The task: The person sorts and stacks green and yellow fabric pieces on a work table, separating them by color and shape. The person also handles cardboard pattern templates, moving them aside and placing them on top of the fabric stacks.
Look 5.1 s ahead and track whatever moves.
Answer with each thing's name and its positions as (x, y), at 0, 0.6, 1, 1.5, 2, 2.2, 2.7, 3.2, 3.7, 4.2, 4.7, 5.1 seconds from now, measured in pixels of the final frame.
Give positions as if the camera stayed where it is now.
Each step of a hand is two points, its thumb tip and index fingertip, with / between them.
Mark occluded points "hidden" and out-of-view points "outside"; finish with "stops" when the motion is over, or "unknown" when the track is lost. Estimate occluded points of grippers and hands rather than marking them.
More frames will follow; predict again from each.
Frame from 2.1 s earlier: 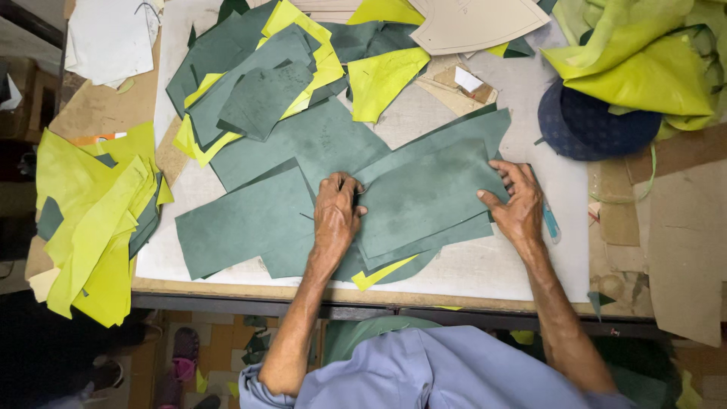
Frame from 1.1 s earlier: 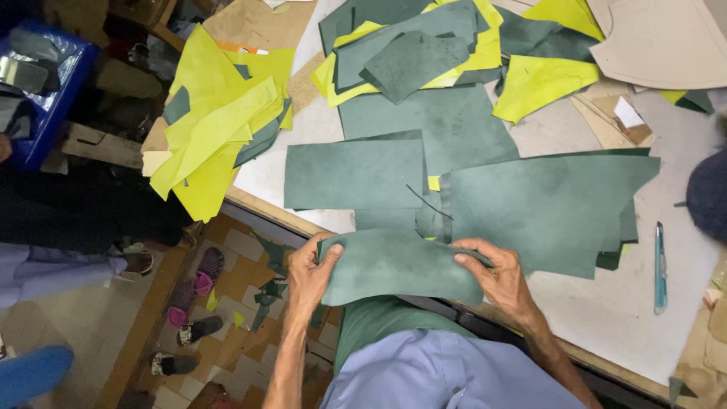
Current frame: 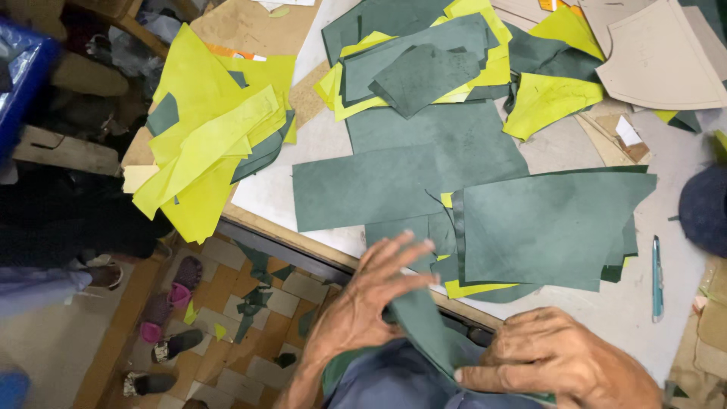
rectangular green fabric piece: (429, 329) (378, 261) (390, 257) (378, 261) (369, 255) (447, 261) (480, 251) (480, 251) hidden hidden hidden hidden
curved flared cardboard templates: (659, 59) (659, 59) (659, 59) (659, 59) (659, 59) (659, 59) (659, 59) (662, 44) (688, 16) outside outside outside
left hand: (398, 327)/(404, 286) (318, 253)/(317, 244) (315, 244)/(306, 241) (308, 240)/(306, 246) (326, 244)/(320, 242) (402, 230)/(390, 227) (520, 191)/(510, 173) (616, 11)/outside outside outside outside outside
right hand: (523, 391)/(486, 358) (438, 228)/(448, 229) (436, 228)/(447, 229) (432, 229)/(451, 226) (463, 235)/(476, 225) (565, 245)/(584, 231) (673, 211)/(702, 185) (669, 63)/outside (702, 51)/(725, 51) outside (585, 26)/outside (570, 19)/outside

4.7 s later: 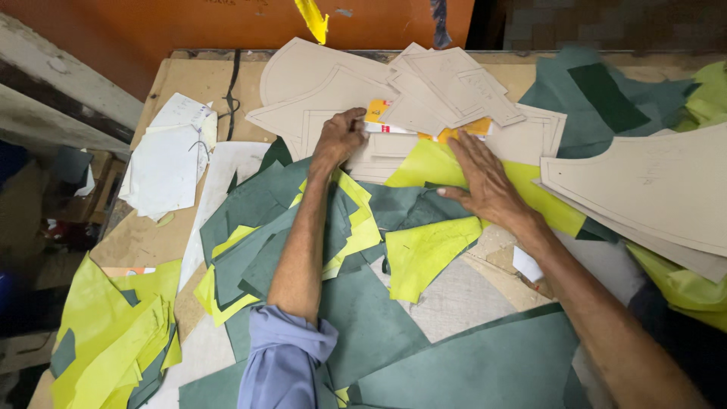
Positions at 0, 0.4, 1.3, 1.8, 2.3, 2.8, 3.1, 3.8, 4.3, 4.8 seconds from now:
wide rectangular cardboard template: (361, 150) (349, 135) (352, 113) (593, 59) (652, 240) (627, 308) (614, 320) (557, 306) stops
narrow rectangular cardboard template: (523, 136) (523, 136) (523, 136) (523, 136) (523, 136) (523, 136) (523, 136) (523, 136) (535, 121) (621, 91)
bunch of small cardboard templates: (445, 89) (445, 89) (445, 89) (445, 89) (479, 92) (471, 84) (411, 69) (414, 88) (401, 79) (398, 88)
left hand: (357, 136)/(353, 115) (316, 132)/(299, 118) (264, 98)/(266, 84) (349, 141)/(354, 136) (477, 125)/(467, 81) (493, 126)/(497, 91) (425, 79)/(454, 47) (444, 138)/(439, 115) (431, 123)/(431, 104) (422, 132)/(429, 117)
right hand: (442, 195)/(455, 140) (430, 185)/(444, 142) (448, 138)/(462, 98) (609, 124)/(696, 90) outside outside outside (566, 221)/(563, 201) (498, 123)/(507, 102) (700, 107)/(693, 109)

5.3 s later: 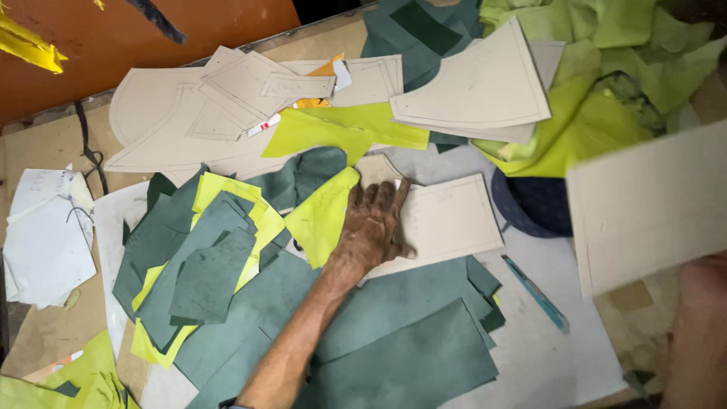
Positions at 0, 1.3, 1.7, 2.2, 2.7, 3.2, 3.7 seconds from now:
wide rectangular cardboard template: (432, 224) (462, 357) (463, 362) (447, 362) (449, 356) (481, 356) (544, 329)
narrow rectangular cardboard template: hidden (538, 376) (526, 367) (513, 366) (510, 364) (646, 384) (694, 332)
left hand: (407, 247)/(398, 180) (413, 343)/(420, 322) (416, 350)/(422, 327) (407, 347)/(415, 328) (407, 343)/(416, 324) (439, 328)/(445, 312) (500, 304)/(496, 288)

